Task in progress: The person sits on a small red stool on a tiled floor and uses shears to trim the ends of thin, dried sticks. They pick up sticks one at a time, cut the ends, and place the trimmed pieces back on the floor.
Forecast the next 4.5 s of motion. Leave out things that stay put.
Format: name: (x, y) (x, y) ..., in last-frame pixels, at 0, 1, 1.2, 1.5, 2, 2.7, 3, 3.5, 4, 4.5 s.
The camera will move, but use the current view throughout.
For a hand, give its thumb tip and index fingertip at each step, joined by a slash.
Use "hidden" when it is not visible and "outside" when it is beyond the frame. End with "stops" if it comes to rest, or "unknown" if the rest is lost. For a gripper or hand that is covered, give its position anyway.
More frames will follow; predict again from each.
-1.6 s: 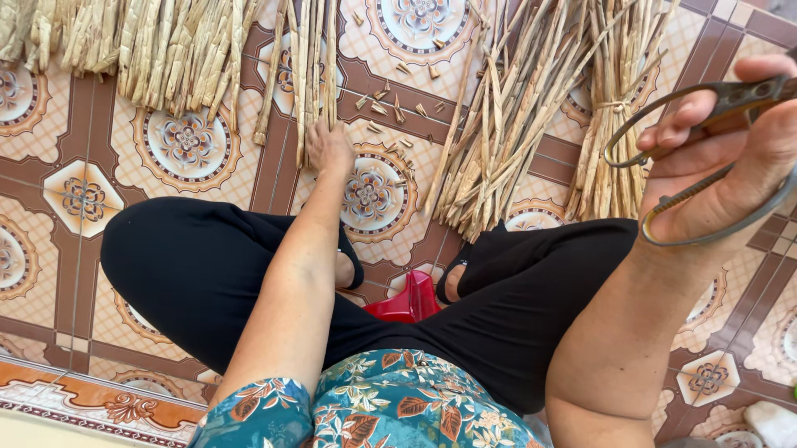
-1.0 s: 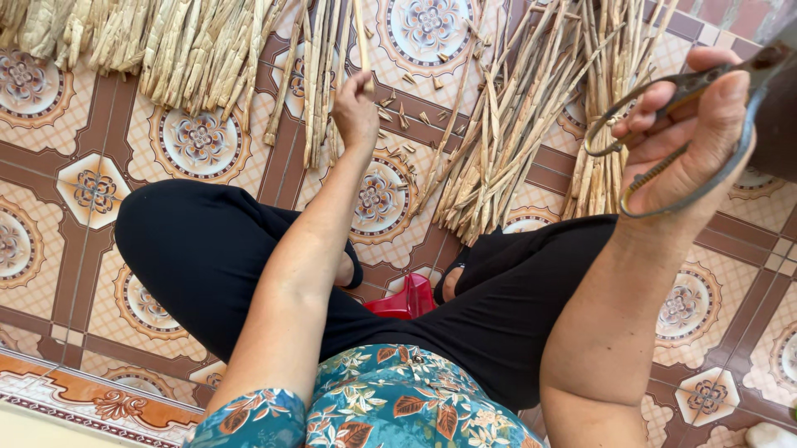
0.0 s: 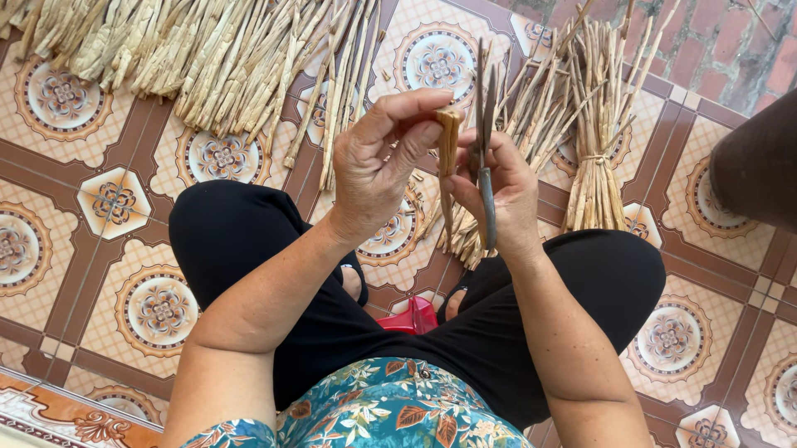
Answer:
metal shears: (483, 143) (478, 152) (480, 150) (472, 153) (481, 150) (456, 150) (452, 155) stops
thin dried stick: (447, 156) (440, 176) (442, 170) (442, 180) (438, 167) (434, 183) (437, 183) (433, 184) (426, 185) (428, 194)
left hand: (433, 138)/(438, 102) (438, 144)/(448, 131) (435, 140)/(449, 128) (443, 149)/(447, 125) (430, 132)/(436, 122) (425, 127)/(425, 118) (422, 123)/(421, 121) (417, 116)/(418, 116) (415, 114)/(415, 116) (422, 120)/(420, 125)
right hand: (440, 182)/(460, 141) (435, 186)/(455, 145) (435, 187)/(454, 144) (430, 188)/(452, 146) (434, 181)/(458, 136) (419, 189)/(457, 136) (416, 191)/(451, 143) (417, 194)/(443, 142) (416, 186)/(442, 144) (420, 185)/(441, 150)

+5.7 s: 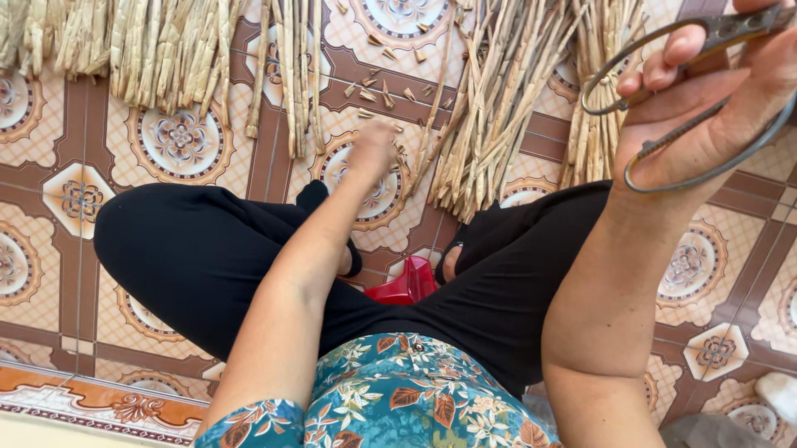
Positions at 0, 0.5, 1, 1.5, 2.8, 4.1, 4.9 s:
metal shears: (737, 31) (695, 1) (675, 14) (431, 154) (374, 181) (383, 147) (758, 14)
thin dried stick: (316, 72) (311, 54) outside (324, 198) (320, 189) (265, 183) (482, 103)
left hand: (390, 148)/(393, 133) (338, 150)/(333, 135) (370, 37)/(380, 10) (309, 188)/(295, 158) (326, 200)/(314, 167) (224, 151)/(213, 142) (476, 197)/(486, 191)
right hand: (780, 76)/(719, 45) (697, 41)/(641, 32) (646, 40)/(605, 23) (376, 200)/(401, 130) (335, 226)/(365, 152) (352, 186)/(360, 138) (777, 47)/(713, 13)

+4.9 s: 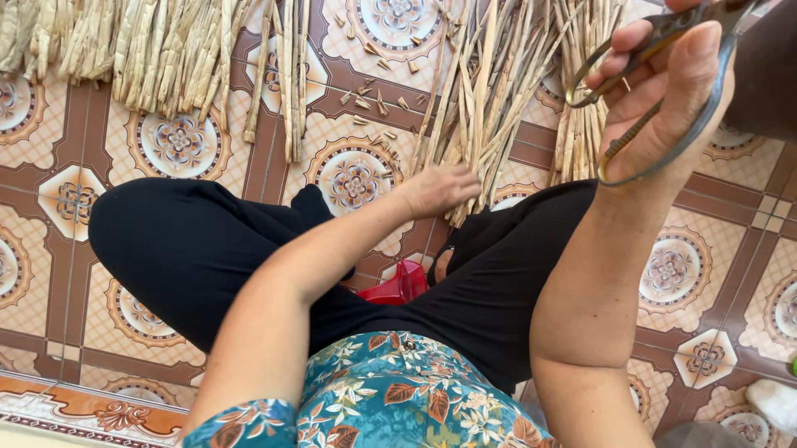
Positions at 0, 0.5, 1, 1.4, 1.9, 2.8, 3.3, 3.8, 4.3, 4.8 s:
metal shears: (700, 19) outside outside (555, 7) (489, 78) (396, 166) (410, 154) (392, 154) (390, 156) (379, 157)
thin dried stick: (304, 68) (304, 68) (278, 38) outside (296, 105) (253, 278) (280, 244) (286, 298) (293, 297) (290, 284)
left hand: (466, 196)/(475, 190) (321, 123)/(318, 110) (281, 125)/(277, 123) (346, 68)/(336, 45) (319, 44)/(320, 8) (330, 167)/(314, 138) (322, 154)/(306, 113) (338, 160)/(316, 137) (341, 159)/(320, 132) (331, 151)/(310, 122)
right hand: (714, 44)/(665, 20) (615, 39)/(586, 23) (534, 21)/(520, 12) (525, 36)/(522, 21) (437, 124)/(450, 70) (355, 198)/(370, 143) (358, 204)/(393, 118) (346, 203)/(383, 127) (343, 206)/(382, 137) (336, 218)/(365, 136)

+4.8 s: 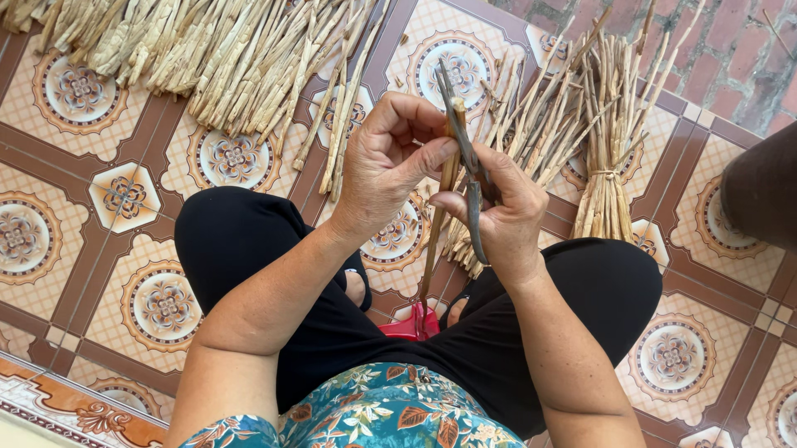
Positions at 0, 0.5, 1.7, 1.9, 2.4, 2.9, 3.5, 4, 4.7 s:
metal shears: (472, 162) (455, 148) (582, 113) (501, 140) (475, 129) (473, 119) (472, 149) (501, 138) (471, 147)
thin dried stick: (440, 205) (398, 162) (477, 144) hidden hidden hidden hidden hidden hidden
thin dried stick: hidden hidden (388, 77) (388, 77) (374, 51) outside (365, 91) (420, 124) (444, 151)
left hand: (446, 147)/(437, 126) (404, 102)/(401, 79) (441, 191)/(450, 180) (369, 147)/(364, 145) (339, 164)/(333, 162) (372, 59)/(366, 51) (393, 86)/(394, 66) (418, 125)/(432, 87) (439, 141)/(443, 121)
right hand: (429, 200)/(464, 146) (443, 165)/(439, 148) (549, 121)/(557, 104) (477, 154)/(495, 132) (456, 154)/(477, 132) (444, 146)/(470, 121) (462, 193)/(452, 148) (503, 187)/(467, 146) (432, 199)/(474, 128)

